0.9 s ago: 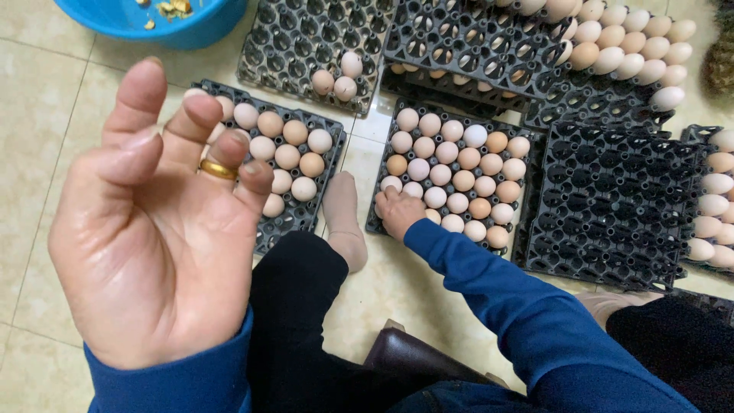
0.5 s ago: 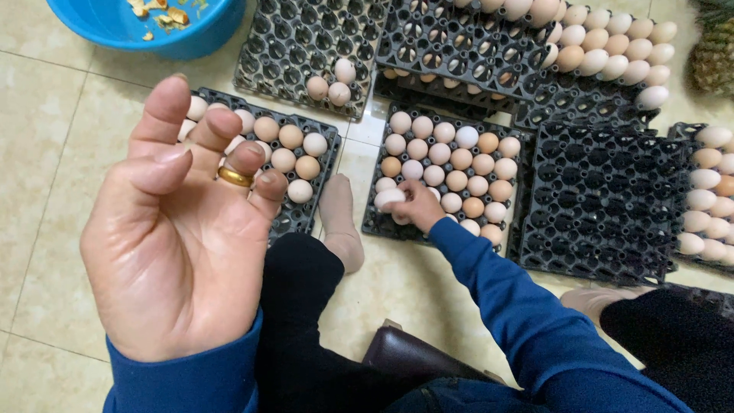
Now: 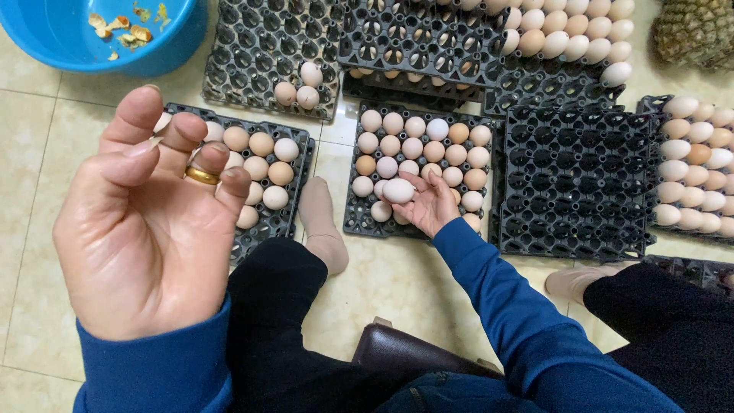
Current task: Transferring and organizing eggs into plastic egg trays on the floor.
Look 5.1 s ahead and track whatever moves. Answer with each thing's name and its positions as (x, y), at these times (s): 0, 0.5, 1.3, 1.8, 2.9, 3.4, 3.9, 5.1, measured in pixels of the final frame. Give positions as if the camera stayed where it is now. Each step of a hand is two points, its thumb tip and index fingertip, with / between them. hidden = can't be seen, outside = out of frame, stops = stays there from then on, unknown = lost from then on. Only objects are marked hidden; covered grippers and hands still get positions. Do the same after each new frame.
white egg: (398, 190) (436, 169) (471, 107) (444, 101) (377, 116) (338, 135) (321, 138) (264, 171)
pale egg with dark specks: (370, 120) (370, 120) (372, 116) (373, 117) (337, 143) (310, 154) (302, 158) (181, 221)
left hand: (145, 154)/(147, 95) (325, 85)/(320, 65) (382, 118)/(375, 102) (354, 95)/(377, 89) (322, 135)/(328, 122) (308, 158)/(302, 134) (275, 143)/(290, 131) (184, 219)/(157, 206)
right hand: (431, 171)/(400, 173) (469, 155)/(437, 156) (497, 118)/(464, 116) (481, 103)/(450, 105) (409, 122)/(391, 114) (376, 141)/(357, 134) (362, 142)/(344, 135) (314, 170)/(301, 168)

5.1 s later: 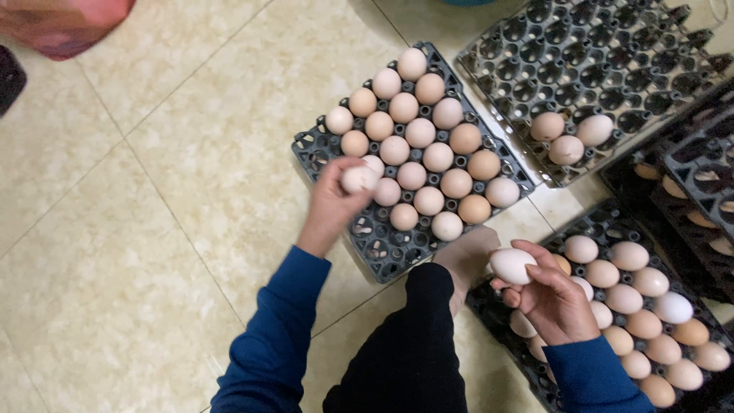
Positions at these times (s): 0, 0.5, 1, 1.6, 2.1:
white egg: (513, 265) (480, 246) (439, 233) (549, 264) (549, 264)
pale egg with dark specks: (359, 179) (314, 131) (308, 139) stops
left hand: (370, 194)/(360, 164) (320, 152)/(299, 100) (307, 165)/(298, 146) (527, 211)/(514, 222) (554, 239)/(558, 230)
right hand: (533, 269)/(513, 242) (490, 263)/(483, 230) (430, 279)/(418, 241) (541, 388)/(544, 389) (623, 266)/(630, 238)

